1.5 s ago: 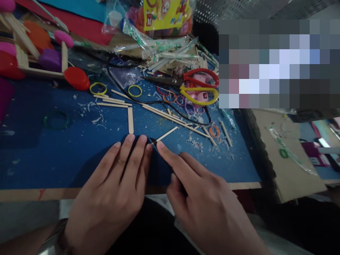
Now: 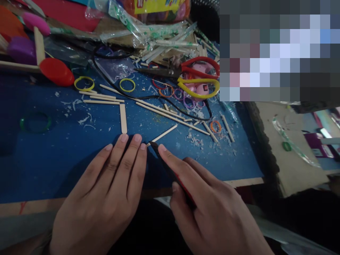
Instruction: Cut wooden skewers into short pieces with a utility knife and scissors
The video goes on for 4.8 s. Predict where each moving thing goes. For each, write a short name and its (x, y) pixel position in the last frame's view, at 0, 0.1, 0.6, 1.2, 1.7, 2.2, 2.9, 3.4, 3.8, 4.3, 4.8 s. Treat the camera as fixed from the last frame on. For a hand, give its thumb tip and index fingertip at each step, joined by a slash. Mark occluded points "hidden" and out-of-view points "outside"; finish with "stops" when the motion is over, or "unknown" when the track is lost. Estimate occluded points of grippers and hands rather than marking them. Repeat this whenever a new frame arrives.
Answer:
red and black utility knife: (173, 174) (172, 174) (172, 173) (165, 172) (166, 176) (171, 183) (166, 175) (172, 185) (174, 191) (174, 195) (187, 204)
wooden skewer: (149, 145) (149, 145) (149, 145) (148, 143) (149, 146) (150, 147) (149, 145) (153, 150) stops
right hand: (180, 185)/(157, 146) (179, 184)/(157, 145) (177, 182)/(158, 143) (172, 177)/(151, 142) (170, 177)/(151, 141) (175, 187)/(155, 151) (173, 177)/(149, 143) (178, 187)/(155, 152) (179, 193)/(158, 155) (176, 198)/(156, 157) (197, 212)/(172, 168)

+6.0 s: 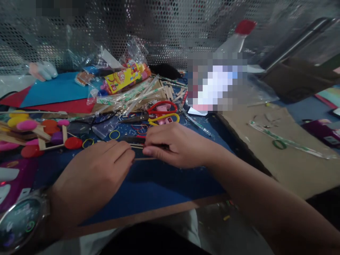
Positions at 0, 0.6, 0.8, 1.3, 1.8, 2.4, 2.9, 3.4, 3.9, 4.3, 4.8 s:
wooden skewer: (138, 159) (134, 161) (134, 162) (135, 164) (134, 169) (134, 174) (134, 175) (136, 160) (135, 168) (136, 176) (138, 179)
left hand: (132, 160)/(131, 160) (130, 162)/(132, 170) (132, 164)/(133, 173) (132, 163)/(134, 177) (131, 167)/(132, 184) (129, 174)/(130, 190) (128, 175)/(130, 192) (132, 161)/(125, 172) (131, 169)/(123, 179) (130, 174)/(126, 184) (130, 178)/(126, 188)
right hand: (141, 151)/(146, 155) (134, 156)/(142, 167) (133, 160)/(146, 170) (134, 163)/(139, 173) (135, 171)/(137, 180) (135, 175)/(139, 185) (135, 176)/(138, 187) (138, 159)/(146, 163) (141, 167)/(145, 172) (145, 171)/(146, 178) (148, 179)/(146, 181)

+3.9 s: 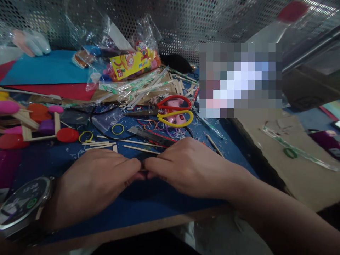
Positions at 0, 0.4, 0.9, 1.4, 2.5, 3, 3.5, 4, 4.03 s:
wooden skewer: (143, 171) (144, 180) (145, 183) (144, 176) (142, 163) (143, 167) (144, 169) (140, 163) (139, 162)
left hand: (140, 171)/(129, 183) (139, 179)/(131, 189) (138, 183)/(130, 193) (143, 176)/(134, 187) (132, 166)/(132, 178) (139, 166)/(131, 183) (143, 169)/(136, 184) (136, 168)/(143, 165) (135, 167)/(142, 164)
right hand: (152, 170)/(154, 175) (156, 175)/(155, 182) (158, 183)/(155, 186) (150, 175)/(156, 178) (155, 162)/(152, 170) (155, 162)/(154, 174) (150, 167)/(150, 176) (150, 166)/(150, 172) (150, 165)/(150, 171)

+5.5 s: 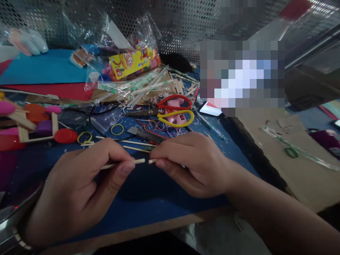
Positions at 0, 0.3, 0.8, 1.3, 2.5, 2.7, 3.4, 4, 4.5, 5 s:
scissors with red and yellow handles: (159, 111) (159, 111) (159, 111) (159, 111) (156, 107) (167, 89) (149, 141) stops
wooden skewer: (126, 164) (127, 164) (128, 166) (120, 142) (101, 132) (102, 131) (93, 135) (95, 135) (96, 135) (100, 136)
short wooden skewer piece: (154, 161) (154, 161) (152, 161) (162, 129) hidden hidden hidden hidden hidden hidden
left hand: (129, 161)/(128, 172) (132, 162)/(130, 169) (136, 162)/(134, 174) (120, 136)/(120, 159) (108, 124)/(110, 138) (104, 126)/(109, 136) (90, 130)/(105, 138) (90, 130)/(105, 142) (89, 130)/(107, 142) (93, 130)/(107, 143)
right hand: (156, 163)/(153, 168) (156, 163)/(151, 166) (153, 164)/(148, 166) (167, 131)/(160, 134) (173, 112)/(163, 97) (177, 107)/(173, 78) (147, 179)/(133, 126) (148, 172)/(134, 130) (149, 173)/(134, 131) (151, 166)/(137, 132)

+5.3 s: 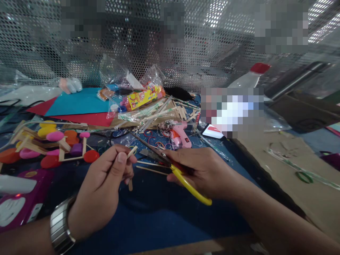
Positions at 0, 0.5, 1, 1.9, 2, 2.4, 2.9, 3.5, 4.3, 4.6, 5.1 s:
scissors with red and yellow handles: (169, 162) (167, 161) (173, 147) (168, 166) (169, 166) (170, 167) (170, 166) (167, 170) (169, 161) stops
wooden skewer: (131, 153) (131, 155) (126, 156) (138, 160) (139, 160) (140, 162) (141, 162) (139, 166) (139, 161) (138, 157) (139, 157)
left hand: (128, 150)/(132, 162) (132, 152)/(134, 162) (127, 154)/(132, 161) (137, 162)/(141, 166) (138, 163)/(142, 165) (137, 164)/(140, 166) (139, 165)/(140, 164) (136, 163)/(140, 164) (140, 160)/(141, 162) (137, 159)/(140, 164) (137, 160)/(141, 164)
right hand: (164, 177)/(157, 156) (163, 182)/(157, 152) (168, 164)/(163, 147) (167, 187)/(155, 154) (168, 186)/(156, 153) (168, 190)/(156, 154) (170, 188)/(156, 152) (170, 190)/(154, 158) (171, 174)/(157, 152) (170, 176)/(156, 150) (169, 174)/(157, 148)

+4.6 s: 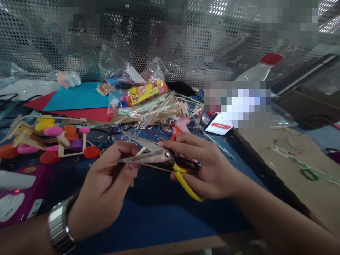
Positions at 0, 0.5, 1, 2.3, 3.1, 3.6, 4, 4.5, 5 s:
scissors with red and yellow handles: (172, 158) (172, 157) (171, 153) (176, 129) (173, 133) stops
wooden skewer: (140, 153) (140, 153) (138, 154) (134, 154) (148, 180) (121, 168) hidden hidden hidden
left hand: (139, 155)/(141, 160) (138, 156)/(142, 160) (140, 154)/(142, 157) (136, 154)/(139, 149) (143, 178)/(144, 183) (119, 169)/(120, 165) (125, 166)/(126, 163) (141, 164)/(135, 170) (136, 169)/(137, 175)
right hand: (172, 172)/(159, 145) (172, 170)/(159, 143) (175, 161)/(161, 143) (180, 136)/(174, 124) (179, 139)/(174, 130) stops

